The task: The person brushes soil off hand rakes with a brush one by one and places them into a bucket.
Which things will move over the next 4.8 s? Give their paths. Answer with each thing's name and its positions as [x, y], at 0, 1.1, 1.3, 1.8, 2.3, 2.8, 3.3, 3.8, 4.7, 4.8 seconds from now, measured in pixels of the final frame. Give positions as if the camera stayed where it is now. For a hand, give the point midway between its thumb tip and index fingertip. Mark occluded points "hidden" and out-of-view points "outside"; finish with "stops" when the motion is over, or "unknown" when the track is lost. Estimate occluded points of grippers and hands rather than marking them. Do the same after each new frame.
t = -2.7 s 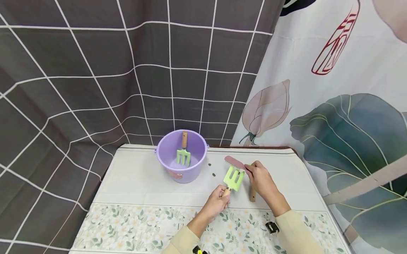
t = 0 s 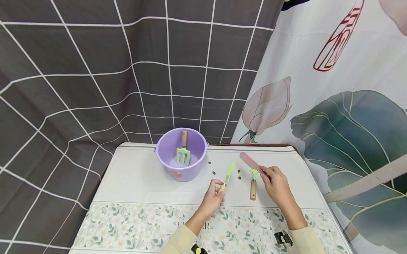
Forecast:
pink brush: [256, 167] [247, 168] [250, 163] [252, 163] [248, 165] [248, 167] [251, 167] [242, 169] [244, 166] [240, 168]
right hand: [265, 171] [256, 171] [258, 167] [260, 166] [257, 168] [257, 170] [258, 170] [251, 173] [252, 169] [249, 171]

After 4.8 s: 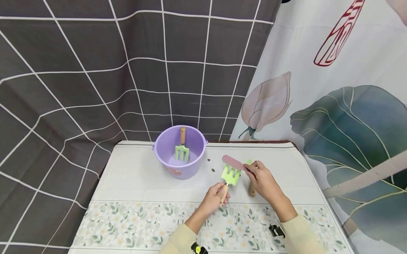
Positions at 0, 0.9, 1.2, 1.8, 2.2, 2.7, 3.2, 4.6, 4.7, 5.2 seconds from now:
green hand fork with wooden handle: [228, 183] [223, 179] [219, 175] [210, 162] [198, 155] [180, 145] [174, 146] [178, 148] stops
pink brush: [240, 166] [254, 165] [257, 170] [260, 175] [259, 176] [260, 176] [258, 176] [258, 179] stops
left hand: [229, 187] [223, 184] [219, 179] [209, 168] [195, 160] [176, 148] [167, 143] [181, 141] [182, 141] [185, 144]
right hand: [249, 169] [264, 169] [267, 174] [270, 180] [269, 182] [270, 182] stops

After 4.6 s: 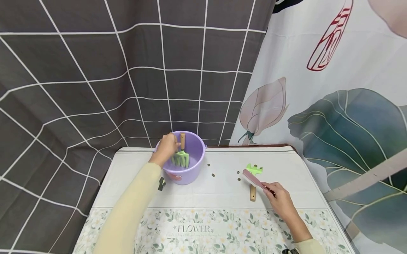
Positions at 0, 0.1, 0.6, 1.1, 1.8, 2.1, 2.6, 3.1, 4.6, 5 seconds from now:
pink brush: [258, 182] [258, 182] [259, 183] [259, 183] [267, 183] [269, 182] [269, 182] stops
left hand: [181, 146] [182, 146] [185, 149] [185, 148] [183, 138] [183, 135] [191, 140] [202, 148] [240, 183] [244, 186]
right hand: [267, 187] [267, 188] [269, 189] [269, 189] [277, 189] [279, 189] stops

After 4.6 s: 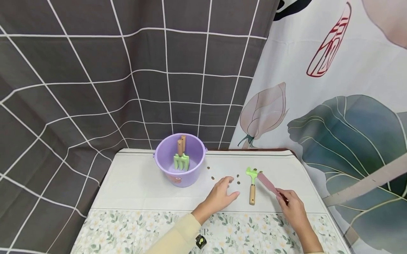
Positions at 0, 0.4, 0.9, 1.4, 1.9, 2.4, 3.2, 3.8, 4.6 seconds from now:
pink brush: [271, 187] [272, 186] [271, 188] [274, 191] [276, 191] [275, 191] [273, 192] [267, 190] [254, 185]
small green rake with wooden handle: [252, 186] [252, 186] [252, 186] [254, 184] [254, 184] [253, 183] [251, 186] [242, 182] [230, 182]
left hand: [239, 186] [244, 189] [251, 190] [253, 189] [254, 190] [255, 195] [250, 198] [244, 193] [235, 191]
right hand: [282, 194] [282, 193] [282, 196] [285, 198] [287, 199] [286, 199] [283, 199] [276, 196] [264, 191]

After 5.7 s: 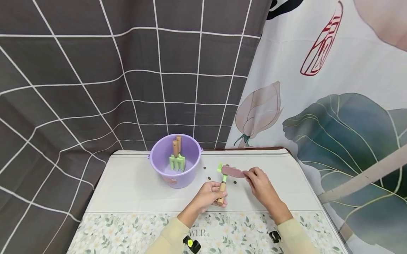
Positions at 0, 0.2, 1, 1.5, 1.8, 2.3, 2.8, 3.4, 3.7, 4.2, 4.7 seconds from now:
pink brush: [238, 174] [238, 172] [241, 166] [237, 173] [237, 173] [236, 170] [242, 166] [234, 174] [235, 171] [240, 167] [233, 177]
right hand: [248, 176] [248, 175] [251, 169] [247, 176] [246, 176] [246, 173] [252, 169] [244, 177] [244, 174] [249, 171] [242, 178]

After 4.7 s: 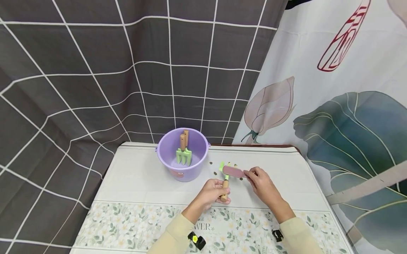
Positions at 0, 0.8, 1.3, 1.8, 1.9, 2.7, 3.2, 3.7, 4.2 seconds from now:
pink brush: [240, 174] [246, 163] [237, 171] [240, 167] [242, 165] [244, 169] [247, 165] [250, 164] [239, 172]
right hand: [249, 175] [256, 166] [246, 174] [249, 169] [250, 168] [254, 172] [257, 169] [260, 168] [248, 174]

